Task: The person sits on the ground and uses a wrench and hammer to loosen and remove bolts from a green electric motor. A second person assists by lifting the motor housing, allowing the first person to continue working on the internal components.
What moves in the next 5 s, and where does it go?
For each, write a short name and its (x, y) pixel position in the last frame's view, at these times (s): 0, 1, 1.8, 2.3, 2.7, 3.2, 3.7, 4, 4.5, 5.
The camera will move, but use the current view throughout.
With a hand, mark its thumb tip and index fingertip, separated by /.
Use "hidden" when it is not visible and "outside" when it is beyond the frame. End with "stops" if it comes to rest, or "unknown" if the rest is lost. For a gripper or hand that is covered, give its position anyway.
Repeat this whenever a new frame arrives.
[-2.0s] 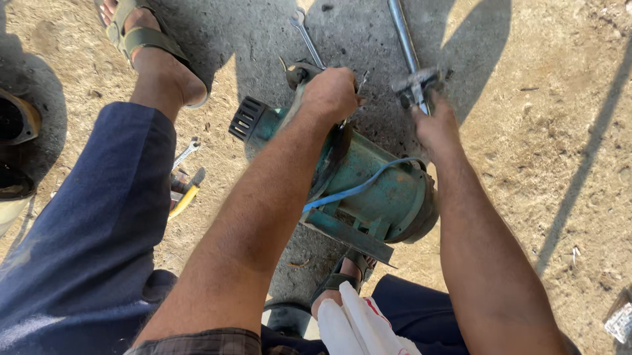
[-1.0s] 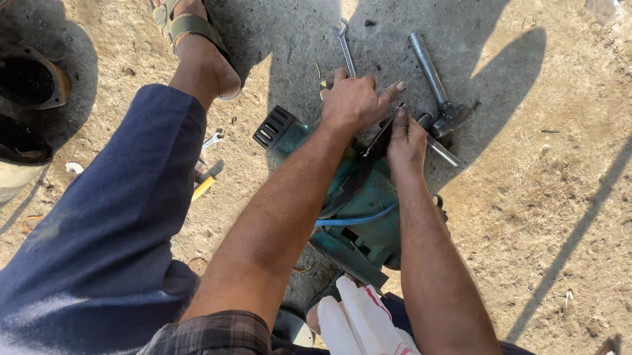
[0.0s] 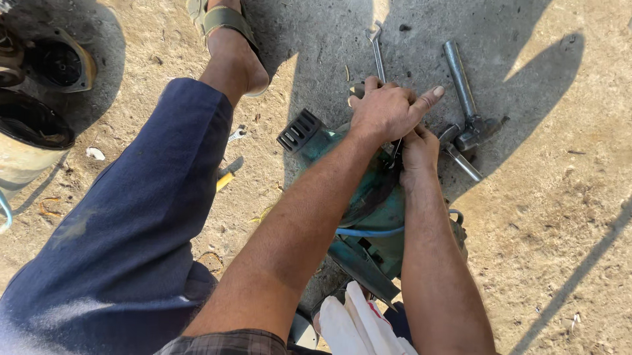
green electric pump motor: (375, 205) (373, 204) (388, 208) (384, 205) (389, 204) (390, 209) (389, 204) stops
small steel-handled hammer: (456, 155) (456, 155) (456, 155) (456, 155) (456, 155) (456, 151) (535, 61) (427, 129) (429, 120) (464, 103)
slim steel wrench: (397, 150) (400, 143) (407, 144) (399, 143) (410, 148) (408, 143) stops
left hand: (434, 96)/(409, 111) (408, 81)/(401, 78) (393, 104)/(385, 79) (389, 106)/(384, 94) (392, 108)/(393, 87) (422, 149)/(414, 122) (377, 89)/(376, 59) (380, 88)/(387, 59) (383, 87)/(384, 55) (392, 81)/(402, 66)
right hand: (399, 120)/(395, 119) (425, 117)/(417, 112) (433, 94)/(423, 99) (408, 115)/(412, 116) (420, 99)/(411, 110) (457, 178)/(466, 164) (537, 98)/(554, 96) (489, 120)/(493, 115) (500, 109)/(507, 106) (516, 112)/(522, 110)

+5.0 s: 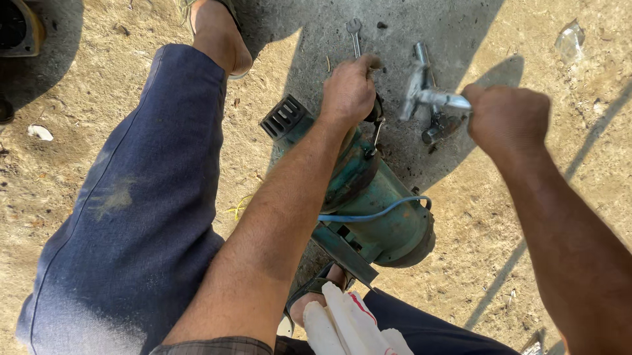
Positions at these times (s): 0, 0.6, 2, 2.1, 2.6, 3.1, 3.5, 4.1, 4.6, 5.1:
green electric pump motor: (360, 192) (366, 191) (312, 179) (309, 169) (335, 195) (336, 191) (338, 192) (342, 180) (346, 168) (343, 186)
small steel-handled hammer: (436, 98) (480, 32) (466, 215) (448, 203) (407, 214) (413, 204) (428, 153) (417, 136) stops
open-ended steel wrench: (355, 43) (355, 43) (355, 43) (355, 43) (355, 43) (355, 43) (355, 43) (355, 43) (373, 65) (421, 160)
left hand: (364, 71)/(374, 56) (356, 75)/(362, 53) (318, 103)/(323, 92) (329, 109)/(335, 97) (328, 139)/(341, 131) (336, 141)/(345, 134) (340, 145)/(348, 138) (336, 144)/(342, 140) (338, 131)/(355, 120) (350, 140)/(358, 137)
right hand: (472, 110)/(477, 109) (471, 71)/(479, 63) (429, 228)/(437, 226) (420, 217)/(427, 218) (399, 211)/(399, 220) (404, 209)/(402, 215) (415, 172)/(415, 173) (355, 91)/(371, 81) (355, 98)/(361, 95) (388, 148)/(385, 151)

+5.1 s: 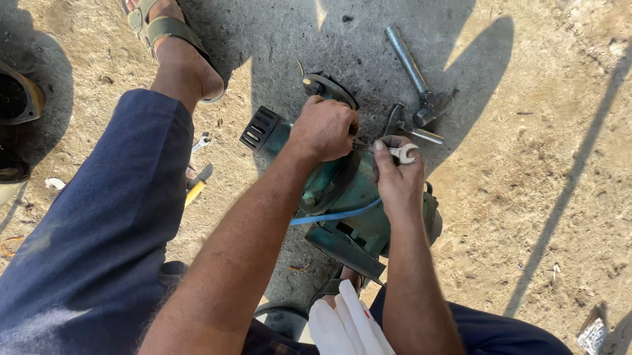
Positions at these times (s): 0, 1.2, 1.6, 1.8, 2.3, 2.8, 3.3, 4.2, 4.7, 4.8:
green electric pump motor: (346, 187) hidden (363, 172) (356, 170) (361, 184) (352, 180) stops
open-ended steel wrench: (385, 149) (414, 123) outside outside (429, 170) (384, 140) (386, 114) (385, 153) (388, 118) (382, 110)
right hand: (377, 143)/(378, 145) (412, 103)/(400, 120) outside outside (432, 168)/(430, 162) (378, 137)/(382, 137) (381, 107)/(383, 116) (381, 146)/(378, 152) (381, 107)/(378, 125) (383, 95)/(378, 115)

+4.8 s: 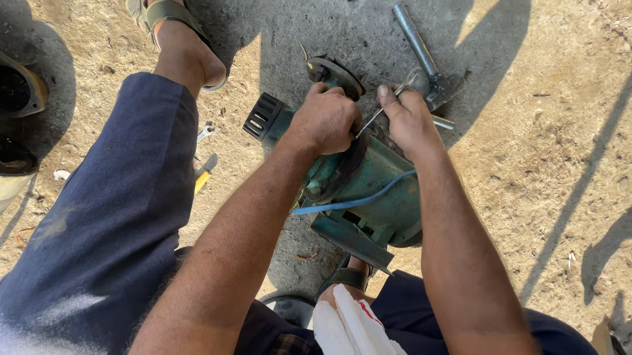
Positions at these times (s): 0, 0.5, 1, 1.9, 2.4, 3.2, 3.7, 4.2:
open-ended steel wrench: (385, 106) (418, 101) (382, 133) (381, 104) (394, 115) outside (382, 146) (363, 140)
left hand: (341, 137)/(350, 134) (340, 133)/(352, 120) (337, 134)/(348, 133) (337, 132)/(348, 127) (346, 136)/(355, 126) (335, 138)/(352, 128) stops
right hand: (387, 89)/(381, 110) (416, 89)/(406, 103) (377, 123)/(382, 126) (378, 90)/(376, 106) (555, 144)/(545, 132) outside (393, 144)/(402, 146) (357, 135)/(364, 133)

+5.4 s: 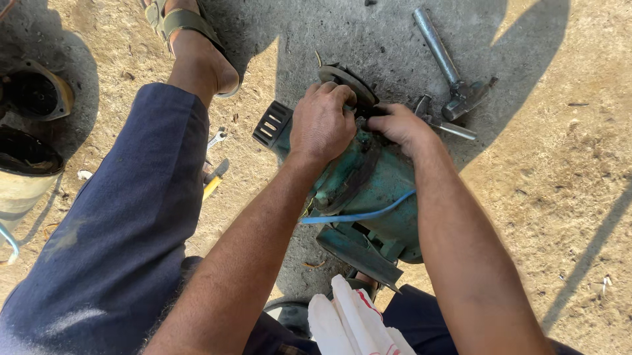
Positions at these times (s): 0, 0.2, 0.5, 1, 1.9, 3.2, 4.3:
green electric pump motor: (363, 187) (363, 183) (359, 181) (357, 182) (361, 178) (358, 176) (354, 174)
open-ended steel wrench: hidden hidden hidden (377, 116) (392, 128) (401, 122) (393, 119)
left hand: (345, 111)/(349, 101) (347, 111)/(348, 102) (349, 113)/(349, 104) (351, 116)/(354, 106) (359, 139)/(367, 129) (352, 118)/(361, 109) (346, 115)/(356, 103)
right hand: (372, 121)/(366, 112) (356, 120)/(353, 113) (358, 121)/(356, 116) (379, 118)/(376, 108) (384, 134)/(386, 130) (385, 114)/(390, 119) (374, 114)/(380, 119)

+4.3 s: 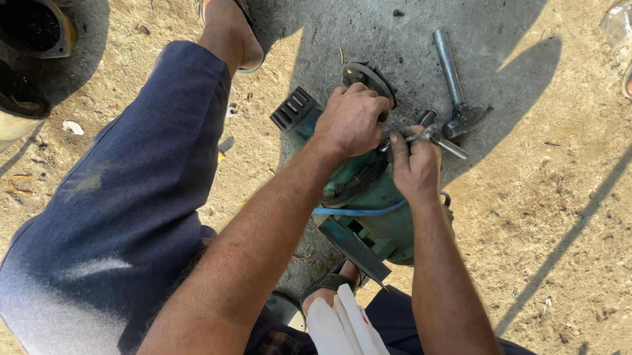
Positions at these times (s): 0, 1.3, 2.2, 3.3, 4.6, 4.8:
green electric pump motor: (365, 184) (374, 186) (377, 181) (371, 187) (380, 186) (375, 188)
open-ended steel wrench: (408, 139) (440, 112) (418, 127) (401, 162) (428, 135) (447, 119)
left hand: (371, 126)/(382, 117) (375, 134)/(391, 118) (383, 139)/(389, 136) (371, 141)/(385, 136) (379, 138)/(387, 135) (375, 143)/(385, 139)
right hand: (397, 131)/(399, 137) (435, 120)/(428, 130) (424, 110)/(424, 123) (386, 161)/(395, 162) (422, 119)/(413, 134) (455, 99)/(439, 114)

